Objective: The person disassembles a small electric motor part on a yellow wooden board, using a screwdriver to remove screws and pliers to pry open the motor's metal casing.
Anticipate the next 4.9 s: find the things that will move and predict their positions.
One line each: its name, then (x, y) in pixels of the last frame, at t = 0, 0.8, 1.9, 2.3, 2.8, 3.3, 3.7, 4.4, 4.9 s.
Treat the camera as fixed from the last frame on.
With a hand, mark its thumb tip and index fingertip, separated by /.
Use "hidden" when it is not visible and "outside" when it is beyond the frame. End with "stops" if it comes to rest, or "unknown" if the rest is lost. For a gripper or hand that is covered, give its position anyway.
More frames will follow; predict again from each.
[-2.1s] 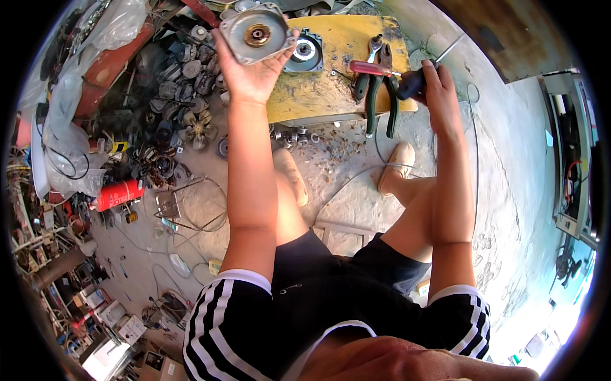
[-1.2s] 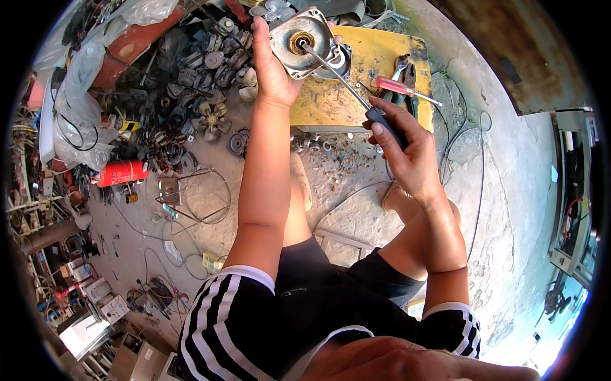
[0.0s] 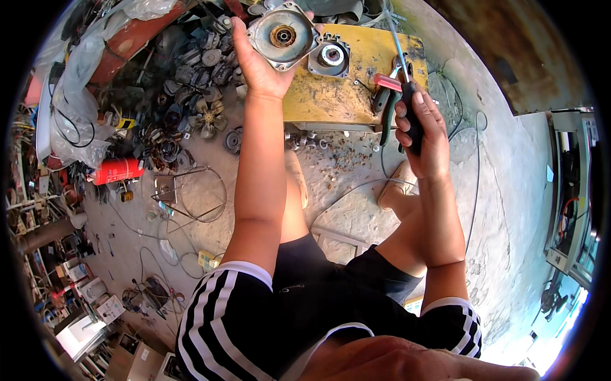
silver motor end cover with brass centre: (283, 36) (308, 42) (302, 43) (266, 43) (199, 59) (255, 38) (260, 50) (286, 60) (325, 58)
long black-handled screwdriver: (407, 81) (367, 101) (345, 110) (321, 112) (242, 108) (306, 90) (334, 114) (338, 131) (379, 146)
left hand: (233, 19)/(284, 1) (269, 21)/(313, 14) (266, 25)/(314, 16) (237, 26)/(277, 10) (166, 49)/(212, 25) (228, 17)/(271, 3) (234, 23)/(278, 10) (264, 38)/(298, 24) (312, 41)/(343, 25)
right hand: (409, 98)/(397, 80) (379, 112)/(365, 99) (344, 130)/(342, 103) (322, 128)/(317, 99) (241, 125)/(232, 102) (305, 105)/(286, 84) (341, 122)/(316, 109) (346, 142)/(330, 118) (384, 162)/(371, 130)

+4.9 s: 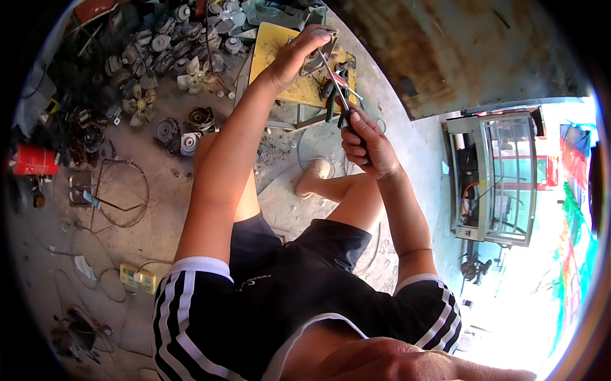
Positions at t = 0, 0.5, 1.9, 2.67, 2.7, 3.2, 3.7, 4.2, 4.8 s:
silver motor end cover with brass centre: (318, 50) (322, 45) (317, 51) (318, 52) (318, 51) (290, 45) (288, 38) (297, 39) (302, 41)
long black-handled screwdriver: (347, 108) (341, 98) (352, 97) (343, 91) (342, 91) (326, 75) (348, 73) (348, 82) (348, 82)
left hand: (321, 36)/(334, 33) (325, 29)/(329, 36) (314, 33)/(332, 34) (309, 33)/(325, 37) (308, 33)/(323, 36) (276, 30)/(291, 35) (269, 16)/(305, 24) (279, 13)/(316, 23) (288, 16)/(320, 24)
right hand: (353, 115)/(338, 100) (343, 108)/(343, 89) (359, 101)/(350, 92) (343, 99)/(342, 88) (342, 98)/(340, 86) (327, 82)/(326, 70) (353, 85)/(356, 74) (353, 96)/(351, 80) (353, 93)/(349, 81)

